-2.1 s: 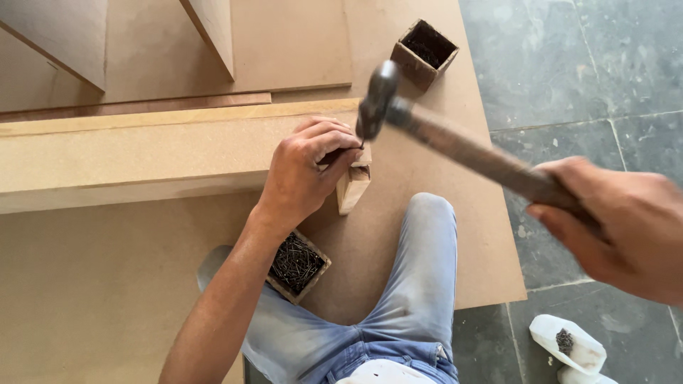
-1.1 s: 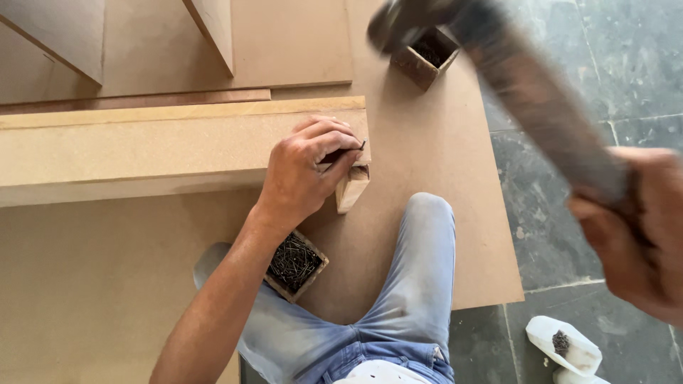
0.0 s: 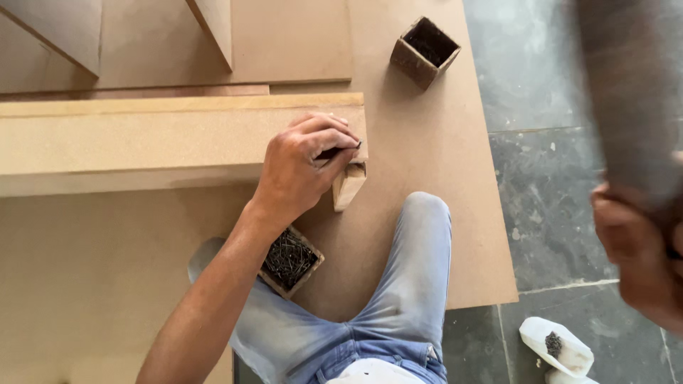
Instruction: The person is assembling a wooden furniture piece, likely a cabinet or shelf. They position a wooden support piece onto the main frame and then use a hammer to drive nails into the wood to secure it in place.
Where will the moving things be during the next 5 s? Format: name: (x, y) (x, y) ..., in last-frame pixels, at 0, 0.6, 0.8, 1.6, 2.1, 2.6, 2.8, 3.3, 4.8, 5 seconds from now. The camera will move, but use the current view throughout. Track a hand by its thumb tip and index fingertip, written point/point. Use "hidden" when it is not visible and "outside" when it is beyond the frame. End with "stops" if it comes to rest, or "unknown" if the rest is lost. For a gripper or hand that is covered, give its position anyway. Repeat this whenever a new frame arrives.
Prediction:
ball-peen hammer with wooden handle: (630, 85) (468, 158) (576, 115) (442, 173) (538, 103) (592, 137) (489, 151) (667, 98) (651, 123) (529, 114)
left hand: (355, 149)/(354, 143) (354, 147)/(353, 141) (355, 148)/(354, 142) (301, 138)/(323, 72) (300, 133)/(320, 69) (302, 129)/(321, 66) (299, 132)/(319, 71) (308, 170)/(316, 137) (298, 176)/(310, 141) (293, 177)/(308, 142)
right hand: (549, 237)/(554, 208) (531, 229)/(544, 204) (536, 225)/(550, 204) (516, 229)/(525, 216) (544, 215)/(565, 195) (520, 236)/(539, 216) (536, 236)/(546, 216) (522, 214)/(546, 195) (523, 218)/(532, 214) (552, 209)/(563, 201)

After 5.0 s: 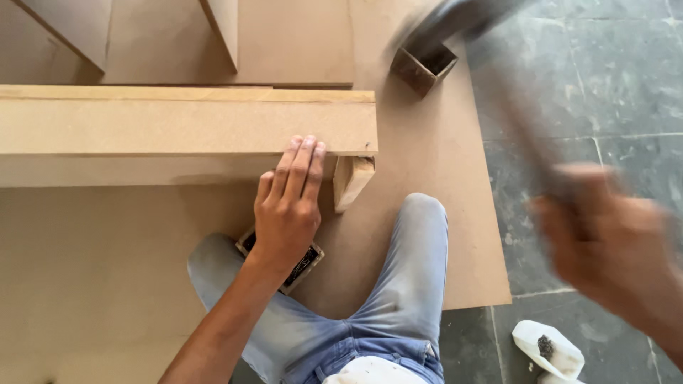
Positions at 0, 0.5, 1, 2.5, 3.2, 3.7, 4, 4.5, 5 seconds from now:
ball-peen hammer with wooden handle: (518, 123) (644, 195) (433, 183) (611, 141) (431, 180) (432, 184) (424, 196) (437, 198) (430, 206)
left hand: (300, 181)/(315, 148) (302, 184)/(315, 154) (302, 182)/(316, 151) (302, 186)/(316, 155) (298, 191)/(313, 156) (299, 238)/(285, 236) (299, 224)/(290, 218) (285, 219)/(276, 225) (283, 198)/(283, 202)
right hand: (543, 208)/(552, 202) (552, 212)/(551, 213) (489, 228)/(502, 220) (531, 247)/(537, 215) (467, 243)/(457, 181) (414, 208)/(413, 205) (408, 212)/(406, 213) (418, 219)/(414, 217) (415, 229)/(409, 226)

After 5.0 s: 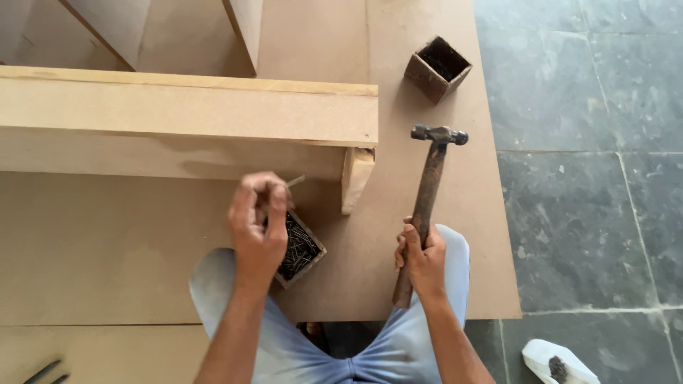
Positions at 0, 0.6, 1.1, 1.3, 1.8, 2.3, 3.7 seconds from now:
ball-peen hammer with wooden handle: (424, 205) (413, 236) (416, 261) (417, 258) (409, 242) (407, 238) (421, 246)
small dark nail: (295, 181) (335, 189) (343, 205) (346, 205) (346, 214) (347, 218) (350, 223)
left hand: (282, 186)/(282, 190) (330, 194)/(328, 189) (341, 210)/(341, 203) (343, 213)/(344, 205) (344, 220)/(344, 212) (344, 224)/(346, 215) (347, 228)/(348, 221)
right hand: (407, 225)/(404, 223) (404, 256)/(404, 257) (411, 287)/(412, 284) (413, 286)/(414, 285) (423, 283)/(427, 269) (422, 276)/(427, 259) (429, 287)/(438, 266)

